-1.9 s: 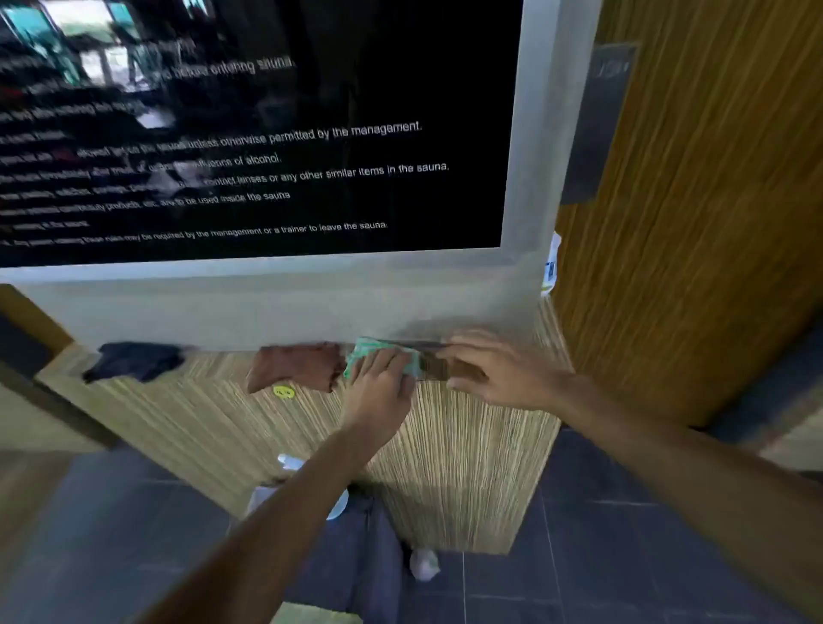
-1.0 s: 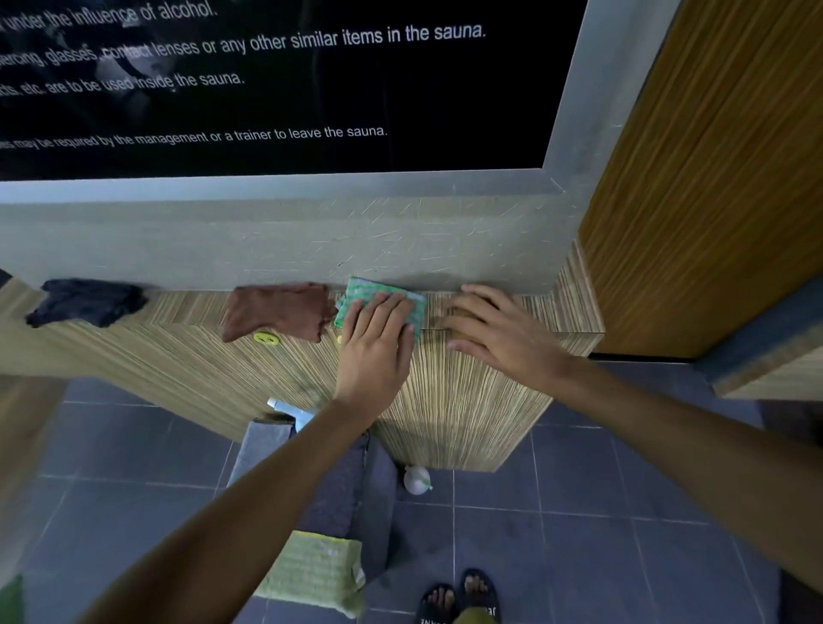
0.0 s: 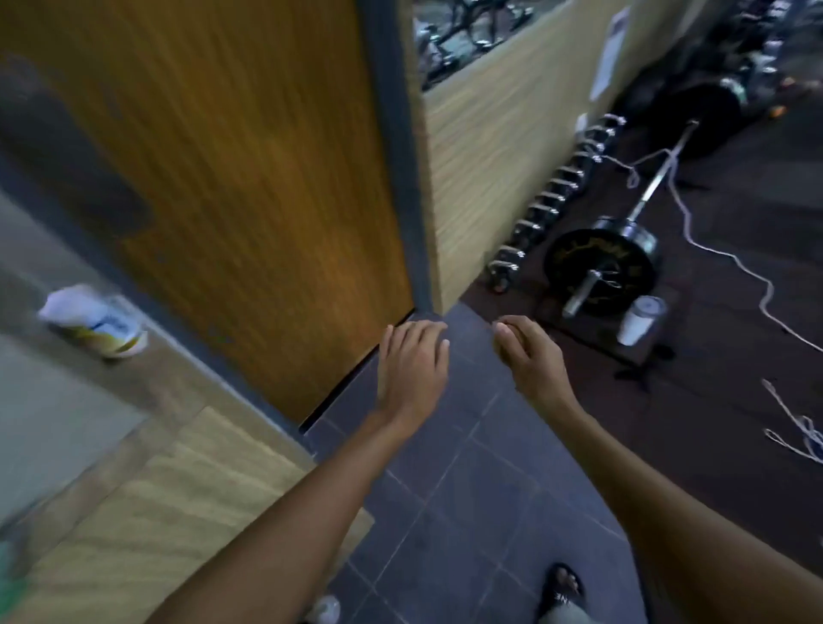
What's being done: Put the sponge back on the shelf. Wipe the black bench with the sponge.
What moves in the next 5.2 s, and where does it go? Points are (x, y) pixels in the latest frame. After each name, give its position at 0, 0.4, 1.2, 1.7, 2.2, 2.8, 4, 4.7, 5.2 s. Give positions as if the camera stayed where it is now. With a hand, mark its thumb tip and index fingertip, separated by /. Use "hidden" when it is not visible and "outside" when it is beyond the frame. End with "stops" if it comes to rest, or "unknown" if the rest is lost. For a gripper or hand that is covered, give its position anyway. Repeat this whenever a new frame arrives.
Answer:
yellow-brown sponge cloth: (512, 340) outside outside outside outside outside outside outside outside
left hand: (440, 340)/(440, 327) (762, 279)/(759, 268) outside outside outside outside outside outside outside
right hand: (497, 328)/(493, 337) outside outside outside outside outside outside outside outside

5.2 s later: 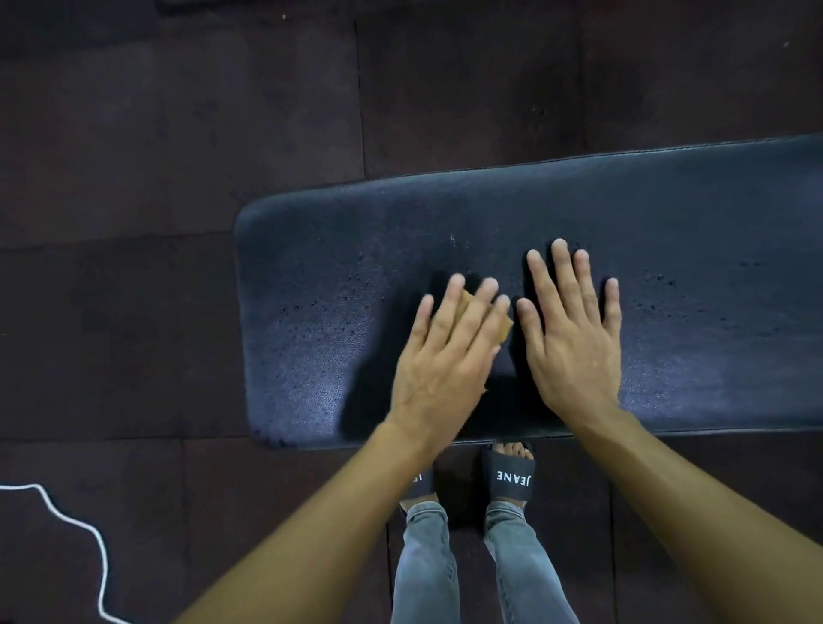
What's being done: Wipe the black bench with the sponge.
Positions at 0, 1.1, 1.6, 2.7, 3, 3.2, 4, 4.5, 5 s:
yellow-brown sponge cloth: (480, 323) (369, 302) (315, 352) (519, 330) (494, 303) (512, 215) (748, 186) (813, 251) (673, 348)
left hand: (489, 341)/(496, 298) (390, 312)/(365, 272) (330, 360)/(297, 336) (463, 298)/(440, 253) (392, 272)/(374, 230) (396, 270)/(376, 226) (498, 276)/(484, 228) (500, 277)/(485, 228) (507, 274)/(485, 227)
right hand: (529, 303)/(543, 252) (529, 301)/(544, 251) (530, 302)/(543, 252) (549, 306)/(554, 261) (445, 291)/(450, 254) (493, 208)/(487, 179) (731, 170)/(753, 146) (779, 236)/(784, 211) (637, 352)/(628, 327)

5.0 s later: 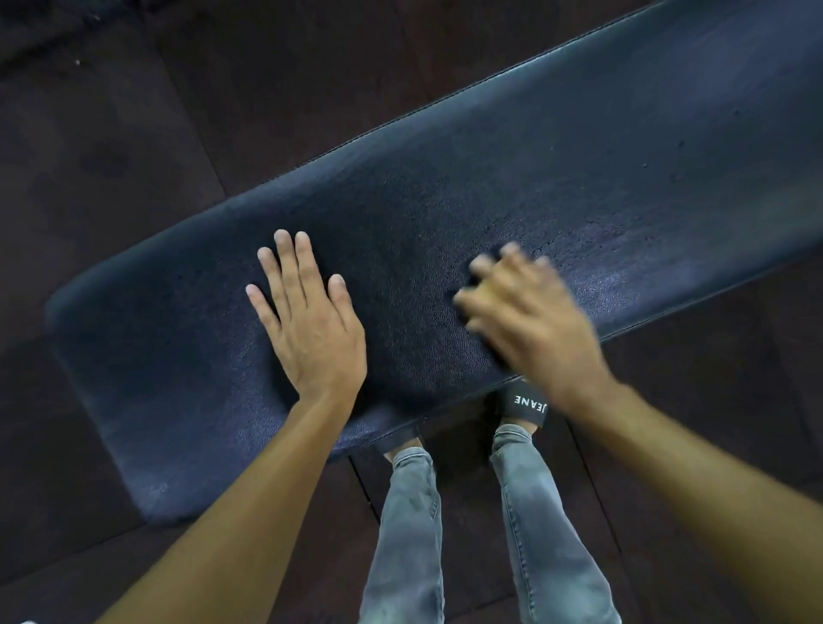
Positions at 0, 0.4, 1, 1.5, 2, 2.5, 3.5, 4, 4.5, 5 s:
yellow-brown sponge cloth: (504, 293) (446, 345) (607, 253) (710, 96) (731, 32) outside (770, 123) outside outside outside
left hand: (328, 278)/(290, 239) (345, 275)/(302, 238) (516, 207)/(479, 161) (509, 210)/(474, 163) (508, 211)/(469, 165) (509, 211)/(467, 167) (688, 92)/(660, 44) (691, 90)/(664, 41) (771, 59)/(752, 6) outside
right hand: (473, 310)/(464, 287) (419, 365)/(407, 343) (578, 264)/(570, 237) (677, 88)/(680, 61) (708, 29)/outside (714, 0)/outside (752, 148)/(724, 129) outside outside outside

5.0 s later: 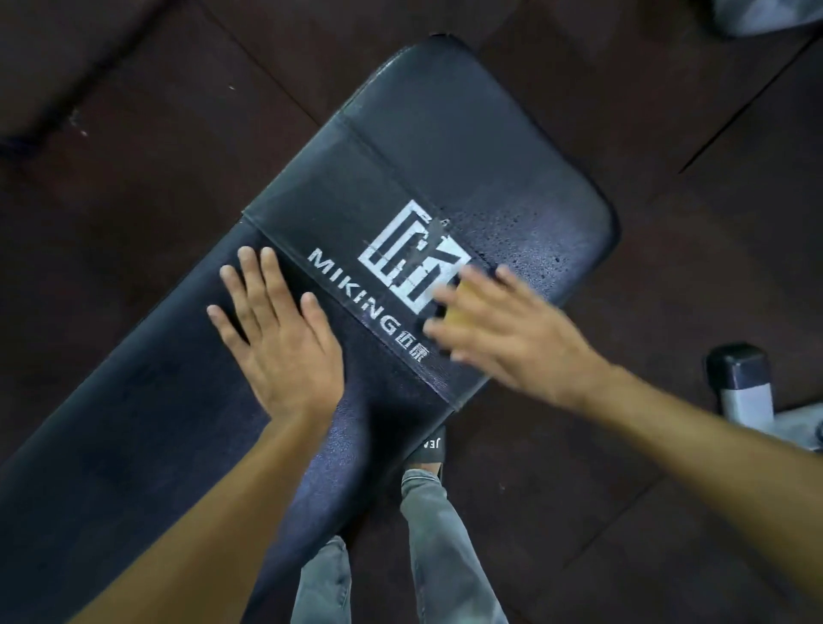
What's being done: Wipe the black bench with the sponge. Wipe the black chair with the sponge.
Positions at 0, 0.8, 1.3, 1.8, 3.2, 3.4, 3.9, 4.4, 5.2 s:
yellow-brown sponge cloth: (465, 309) (483, 101) (417, 52) (388, 63) hidden hidden hidden hidden outside
right hand: (452, 341)/(429, 313) (454, 109)/(461, 67) (381, 55)/(382, 20) (371, 90)/(367, 57) unknown

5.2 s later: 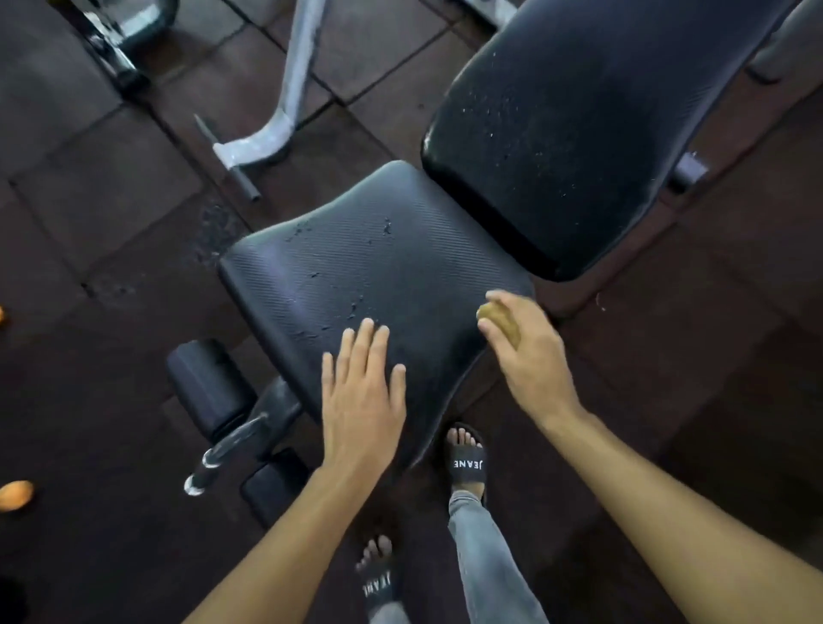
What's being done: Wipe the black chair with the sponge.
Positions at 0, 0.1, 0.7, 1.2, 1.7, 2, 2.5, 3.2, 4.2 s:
yellow-brown sponge cloth: (499, 323) (501, 274) (446, 316) (364, 438) (386, 302) (446, 222) (387, 268) (401, 256) (387, 193)
left hand: (396, 366)/(380, 330) (384, 327)/(368, 294) (355, 307)/(346, 272) (348, 308)/(343, 273) (336, 304)/(332, 271) (336, 304)/(331, 271) (362, 277)/(354, 248) (418, 243)/(405, 210) (410, 196)/(404, 175)
right hand: (478, 319)/(482, 292) (486, 274)/(489, 248) (433, 331)/(424, 304) (360, 455)/(338, 437) (375, 312)/(375, 287) (441, 223)/(445, 199) (423, 234)/(433, 211) (477, 243)/(490, 227) (475, 244)/(490, 227)

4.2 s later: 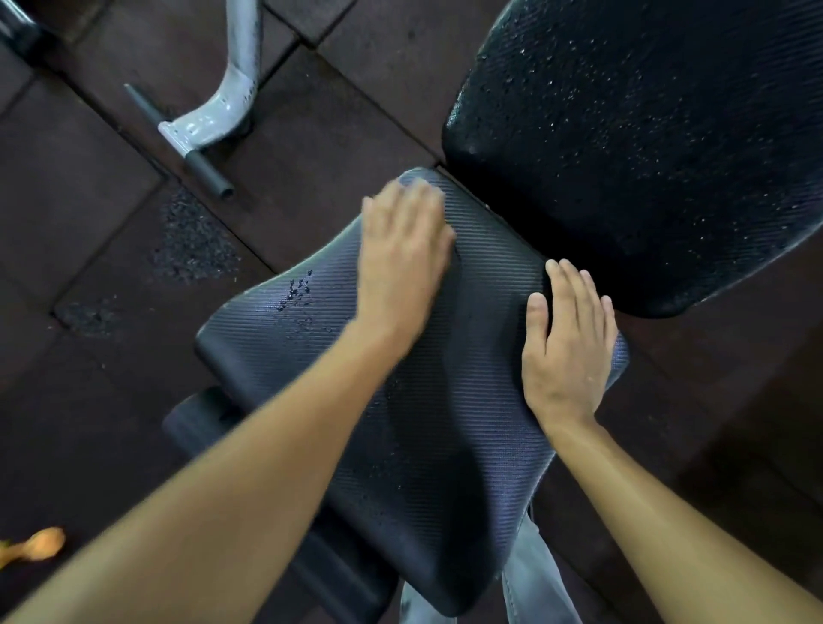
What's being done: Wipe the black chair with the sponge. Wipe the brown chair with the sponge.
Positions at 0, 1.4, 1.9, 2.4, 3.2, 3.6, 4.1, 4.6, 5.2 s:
yellow-brown sponge cloth: (409, 225) (256, 306) hidden hidden (427, 428) (432, 405) outside hidden hidden
left hand: (443, 229)/(430, 196) (272, 306)/(246, 277) (337, 360)/(322, 322) (456, 484)/(458, 442) (341, 413)/(325, 368) (316, 430)/(312, 389) outside unknown
right hand: (544, 296)/(559, 263) (534, 299)/(560, 261) (529, 309)/(558, 267) (517, 356)/(543, 309) (387, 436)/(410, 387) (424, 416)/(426, 380) outside unknown

